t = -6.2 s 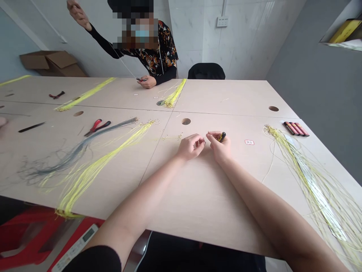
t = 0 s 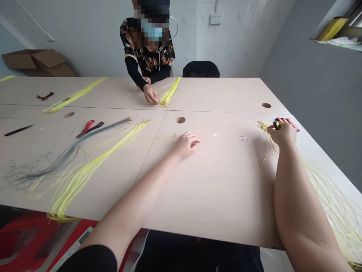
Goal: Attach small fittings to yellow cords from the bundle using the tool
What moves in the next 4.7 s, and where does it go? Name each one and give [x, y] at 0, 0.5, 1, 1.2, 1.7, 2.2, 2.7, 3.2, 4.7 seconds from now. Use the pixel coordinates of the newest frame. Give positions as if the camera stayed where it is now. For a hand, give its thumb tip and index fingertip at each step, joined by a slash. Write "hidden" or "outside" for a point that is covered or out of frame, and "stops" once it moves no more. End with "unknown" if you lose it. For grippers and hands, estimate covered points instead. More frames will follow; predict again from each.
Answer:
black and yellow lighter: [277, 125] [242, 127] [238, 130] stops
left hand: [196, 144]/[200, 144] [195, 144]/[200, 144] [196, 143]/[200, 144] [189, 137]/[193, 138] [167, 135]/[169, 131] [169, 136]/[171, 131] [170, 136]/[171, 132] [170, 134]/[171, 132] [169, 136]/[172, 127]
right hand: [271, 128]/[269, 128] [239, 131]/[240, 132] [234, 133]/[234, 131] [235, 133]/[234, 131] [235, 133]/[234, 132] stops

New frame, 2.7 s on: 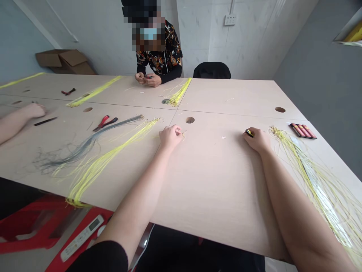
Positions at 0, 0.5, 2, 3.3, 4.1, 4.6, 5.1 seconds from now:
small gold fitting: hidden hidden hidden [184, 132] [199, 133] stops
left hand: [179, 135]/[181, 131] [179, 133]/[180, 131] [178, 135]/[182, 126] [179, 132]/[185, 129] [193, 136]/[198, 136] stops

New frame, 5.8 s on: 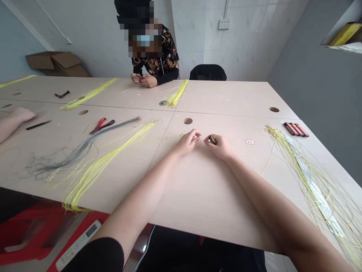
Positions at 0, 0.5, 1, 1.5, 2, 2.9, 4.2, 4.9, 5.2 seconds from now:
left hand: [198, 139]/[200, 137] [199, 140]/[201, 139] [201, 140]/[203, 140] [202, 139]/[203, 139] [201, 141]/[200, 143] [207, 141]/[208, 143] [205, 141]/[205, 145] stops

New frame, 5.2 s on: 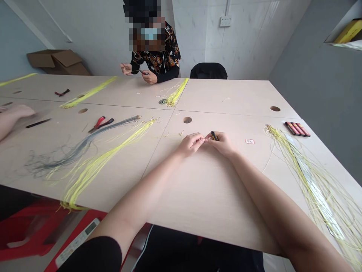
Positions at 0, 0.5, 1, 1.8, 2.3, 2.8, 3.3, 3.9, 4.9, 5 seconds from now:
right hand: [203, 140]/[206, 142] [204, 139]/[206, 141] [206, 138]/[207, 142] [206, 138]/[208, 142] [206, 138]/[208, 141] [206, 139]/[210, 142] [210, 136]/[215, 144] [207, 138]/[217, 149] stops

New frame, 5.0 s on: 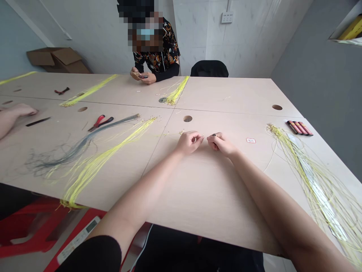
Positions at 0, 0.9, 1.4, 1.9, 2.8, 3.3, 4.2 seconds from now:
right hand: [207, 138]/[217, 146] [204, 139]/[214, 143] [203, 139]/[214, 143] [203, 143]/[215, 144] [206, 136]/[207, 137] stops

